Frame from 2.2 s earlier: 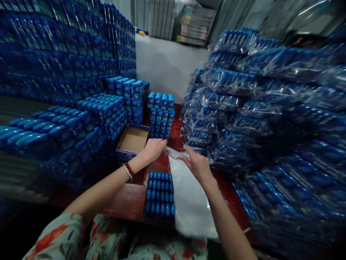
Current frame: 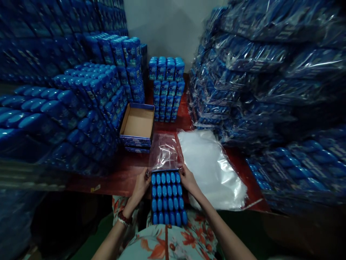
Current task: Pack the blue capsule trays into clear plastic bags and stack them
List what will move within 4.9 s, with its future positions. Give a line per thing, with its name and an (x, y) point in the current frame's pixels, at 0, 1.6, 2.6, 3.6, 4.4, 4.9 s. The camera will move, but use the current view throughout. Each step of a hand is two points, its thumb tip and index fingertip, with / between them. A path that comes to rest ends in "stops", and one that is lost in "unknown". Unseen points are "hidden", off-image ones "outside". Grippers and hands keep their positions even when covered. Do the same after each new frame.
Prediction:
tray of blue capsules: (168, 197) (184, 181) (167, 167) (159, 175) (150, 176) (150, 168)
clear plastic bag: (165, 152) (173, 174) (171, 146) (167, 151) (164, 153) (162, 153)
left hand: (152, 175)/(153, 173) (161, 175)/(164, 172) (155, 122)/(162, 124) (157, 125)/(165, 123) (152, 128)/(159, 126) (152, 130)/(160, 128)
right hand: (179, 171)/(177, 167) (209, 180)/(210, 192) (198, 113)/(195, 114) (164, 124)/(158, 120) (152, 130)/(148, 129) (162, 112)/(159, 116)

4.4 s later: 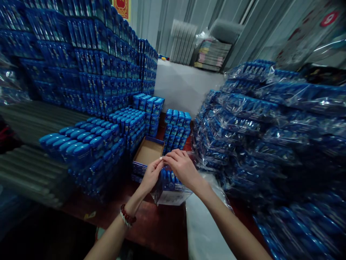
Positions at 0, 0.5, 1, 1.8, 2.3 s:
left hand: (167, 160)/(172, 160) (167, 162)/(172, 162) (158, 157)/(163, 159) (179, 214)/(187, 215) (162, 206)/(170, 207)
right hand: (167, 162)/(163, 161) (176, 150)/(173, 152) (215, 187)/(209, 174) (205, 171)/(197, 173) (190, 178)/(187, 184)

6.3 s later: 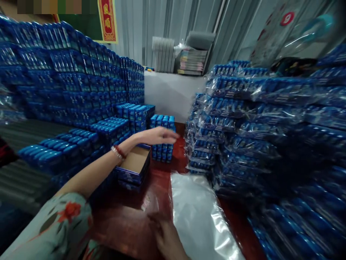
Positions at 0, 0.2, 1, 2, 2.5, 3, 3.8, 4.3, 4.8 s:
blue cardboard tray: (135, 161) (135, 161) (131, 159) outside (144, 223) (143, 225) (143, 225) (143, 225) hidden
bunch of blue capsules: (61, 149) (61, 149) (61, 149) (61, 149) (61, 149) (61, 149) (61, 149) (60, 152) (137, 211)
right hand: (153, 224)/(148, 216) (151, 167)/(150, 163) (146, 147)/(146, 145) (215, 226)/(217, 226) (157, 197)/(156, 197) (196, 252)/(195, 226) (123, 174)/(120, 167) (81, 132)/(85, 131) (152, 185)/(152, 184)

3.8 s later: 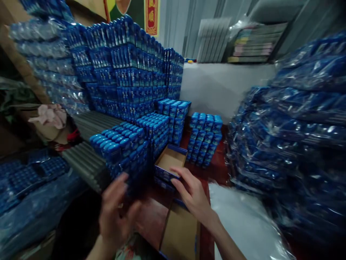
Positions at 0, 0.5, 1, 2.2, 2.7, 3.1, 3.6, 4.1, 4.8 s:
blue cardboard tray: (181, 233) (181, 233) hidden (182, 252) (188, 248) (198, 253) (191, 255) (187, 254) (187, 254)
bunch of blue capsules: (119, 141) (121, 143) (182, 224) (183, 241) (189, 238) (200, 243) (194, 244) (190, 246) (190, 246)
clear plastic bag: (246, 227) (246, 227) (246, 227) (246, 227) (246, 227) (251, 248) (256, 250) (252, 251) (215, 206)
left hand: (138, 198)/(127, 184) (123, 159)/(76, 140) outside/(159, 221) outside/(185, 241) outside/(180, 232) (211, 252)/(203, 215) (204, 253)/(199, 217) (211, 218)/(216, 224) (189, 182)/(189, 186)
right hand: (174, 179)/(169, 170) (133, 127)/(135, 126) (199, 197)/(197, 195) (187, 205)/(183, 205) outside outside (255, 231)/(257, 239) (230, 236)/(227, 215) (236, 208)/(233, 209)

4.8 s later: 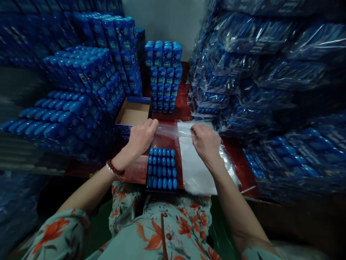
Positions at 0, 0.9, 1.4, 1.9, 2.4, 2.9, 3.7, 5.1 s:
blue cardboard tray: (162, 174) (162, 174) (162, 174) (158, 180) (157, 179) (157, 180) (160, 180) (154, 151)
bunch of blue capsules: (162, 169) (162, 169) (162, 169) (157, 176) (156, 176) (156, 178) (160, 178) (155, 140)
clear plastic bag: (173, 136) (159, 138) (160, 140) (160, 139) (158, 139) (156, 147) (159, 169) (139, 145)
left hand: (152, 127)/(153, 130) (145, 155)/(145, 158) (143, 156)/(142, 160) (143, 165)/(146, 169) (142, 160)/(145, 159) (138, 173)/(142, 173) (137, 211)/(141, 212) (123, 118)/(103, 107)
right hand: (193, 131)/(192, 133) (169, 154)/(168, 157) (174, 156)/(173, 150) (175, 159)/(171, 157) (173, 156)/(168, 154) (178, 171)/(169, 166) (185, 210)/(178, 209) (139, 114)/(143, 117)

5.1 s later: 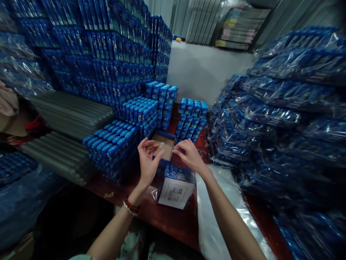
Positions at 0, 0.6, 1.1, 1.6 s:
left hand: (162, 152)/(149, 140) (162, 147)/(165, 145) (162, 148)/(165, 148) (155, 145)/(156, 148)
right hand: (172, 150)/(174, 153) (166, 147)/(161, 145) (164, 147)/(162, 148) (251, 191)/(240, 174)

